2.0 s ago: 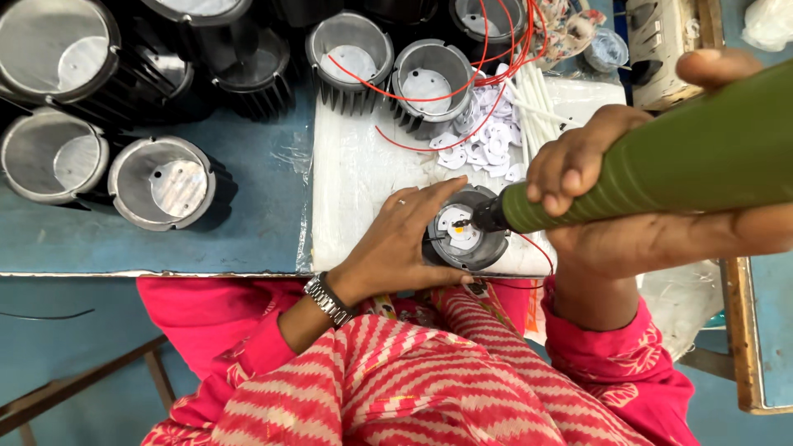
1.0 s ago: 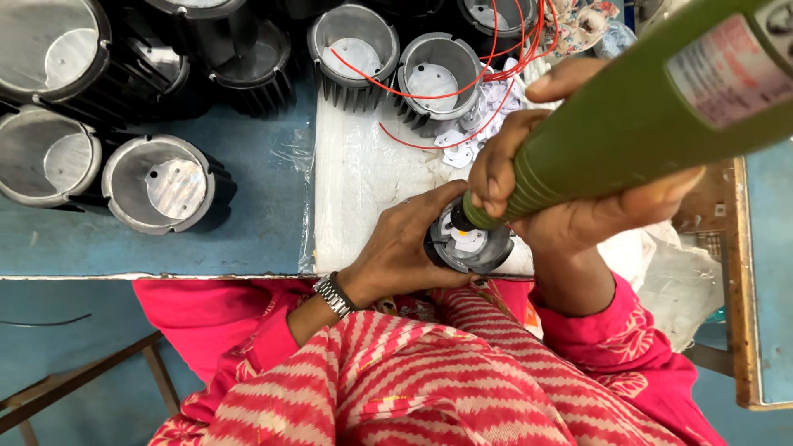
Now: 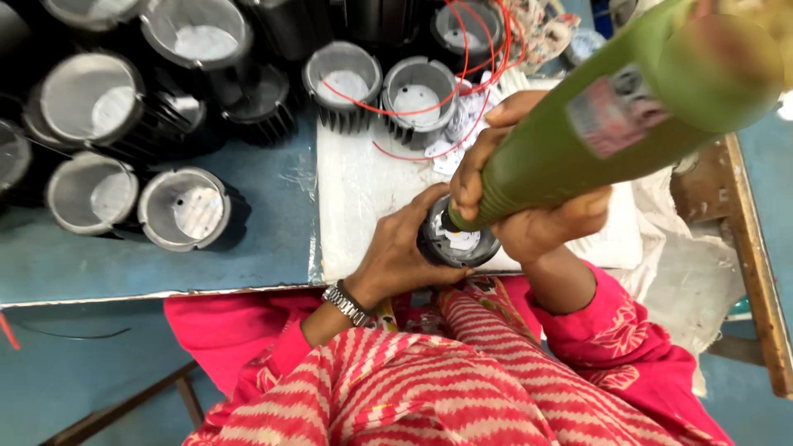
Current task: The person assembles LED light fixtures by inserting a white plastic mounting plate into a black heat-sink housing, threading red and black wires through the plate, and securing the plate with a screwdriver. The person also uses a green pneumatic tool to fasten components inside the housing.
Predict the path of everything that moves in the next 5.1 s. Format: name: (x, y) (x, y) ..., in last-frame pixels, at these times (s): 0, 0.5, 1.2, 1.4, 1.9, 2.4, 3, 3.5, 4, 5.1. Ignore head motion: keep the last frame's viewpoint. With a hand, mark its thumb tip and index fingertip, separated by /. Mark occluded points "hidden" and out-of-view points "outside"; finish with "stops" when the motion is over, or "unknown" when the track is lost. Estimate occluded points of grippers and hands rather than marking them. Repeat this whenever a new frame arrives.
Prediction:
green powered screwdriver: (607, 124) (698, 132) outside stops
black heat-sink housing with LED plate and wires: (458, 233) (463, 231) (460, 216) (458, 218) (466, 193) (314, 201) (279, 158) (404, 187) (408, 201) (411, 199)
left hand: (467, 274)/(449, 182) (467, 276)/(444, 189) (409, 227)/(417, 205) (449, 261)/(450, 179) (464, 231)/(479, 248) (346, 207)/(276, 226) (333, 176)/(206, 155) (405, 211)/(371, 179) (427, 218)/(360, 206) (412, 213)/(379, 204)
right hand: (612, 211)/(498, 116) outside/(698, 76) (442, 258)/(459, 180) (440, 252)/(451, 193) (492, 259)/(588, 185) (520, 270)/(510, 254) (505, 254)/(498, 251) (507, 236)/(536, 241) (435, 268)/(454, 279) (436, 272)/(445, 264)

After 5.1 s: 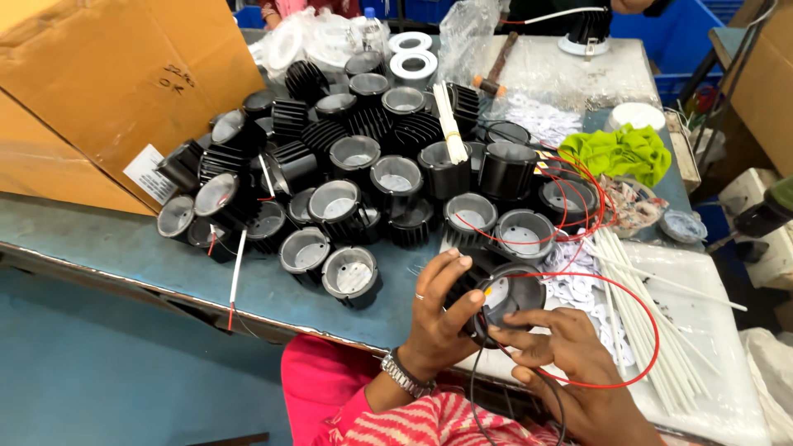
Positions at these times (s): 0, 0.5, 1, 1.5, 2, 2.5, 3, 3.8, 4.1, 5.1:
black heat-sink housing with LED plate and wires: (503, 301) (504, 297) (510, 304) (509, 305) (469, 241) (517, 303) (517, 344) (498, 296) (509, 321) (506, 339)
left hand: (501, 318)/(479, 293) (504, 313)/(484, 285) (511, 321)/(490, 287) (520, 333)/(493, 284) (494, 275)/(449, 207) (536, 343)/(457, 250) (514, 361)/(433, 297) (521, 334)/(485, 279) (515, 361)/(503, 318) (509, 369)/(503, 328)
right hand: (515, 371)/(524, 364) (522, 369)/(529, 362) (532, 364)/(541, 361) (524, 363)/(508, 343) (506, 314)/(517, 276) (444, 319)/(445, 302) (462, 335)/(468, 294) (507, 402)/(499, 419) (593, 428)/(591, 428) (511, 333)/(519, 332)

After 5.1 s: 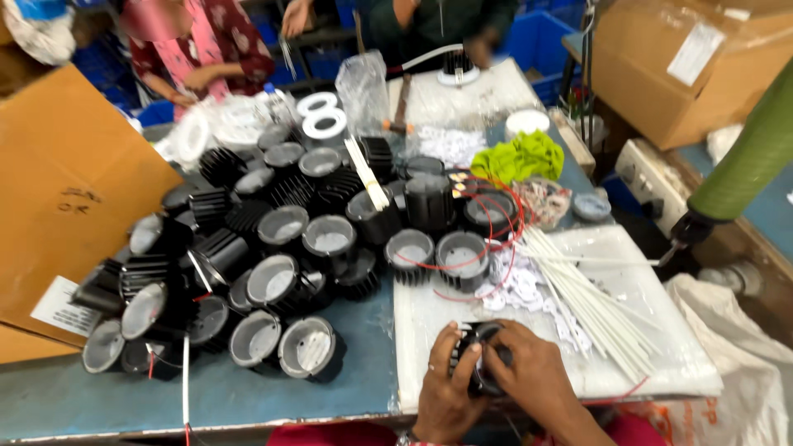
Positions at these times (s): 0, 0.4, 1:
left hand: (497, 385)/(476, 348) (494, 381)/(467, 334) (494, 379)/(465, 328)
right hand: (486, 350)/(493, 345) (487, 344)/(488, 332) (487, 373)/(481, 338)

